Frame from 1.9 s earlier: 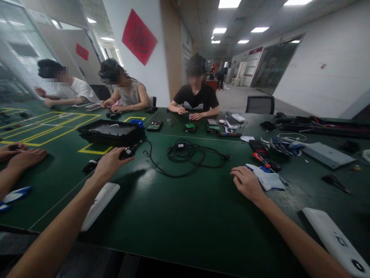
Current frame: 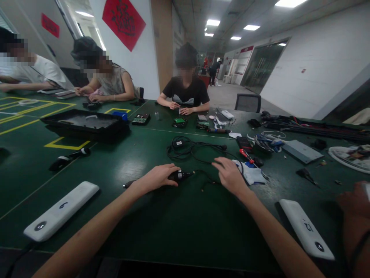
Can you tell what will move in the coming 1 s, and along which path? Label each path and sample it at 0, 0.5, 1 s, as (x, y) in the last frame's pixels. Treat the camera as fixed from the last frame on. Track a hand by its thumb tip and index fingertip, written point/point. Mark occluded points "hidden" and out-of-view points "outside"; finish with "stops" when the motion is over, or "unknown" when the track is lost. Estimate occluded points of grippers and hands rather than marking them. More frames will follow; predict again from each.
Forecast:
corded electric screwdriver: (158, 179) (157, 182) (158, 188)
left hand: (178, 183)/(182, 169) (186, 184)/(187, 172) (186, 190)/(188, 181)
right hand: (224, 171)/(215, 164) (200, 194)/(200, 193) (197, 197)/(197, 196)

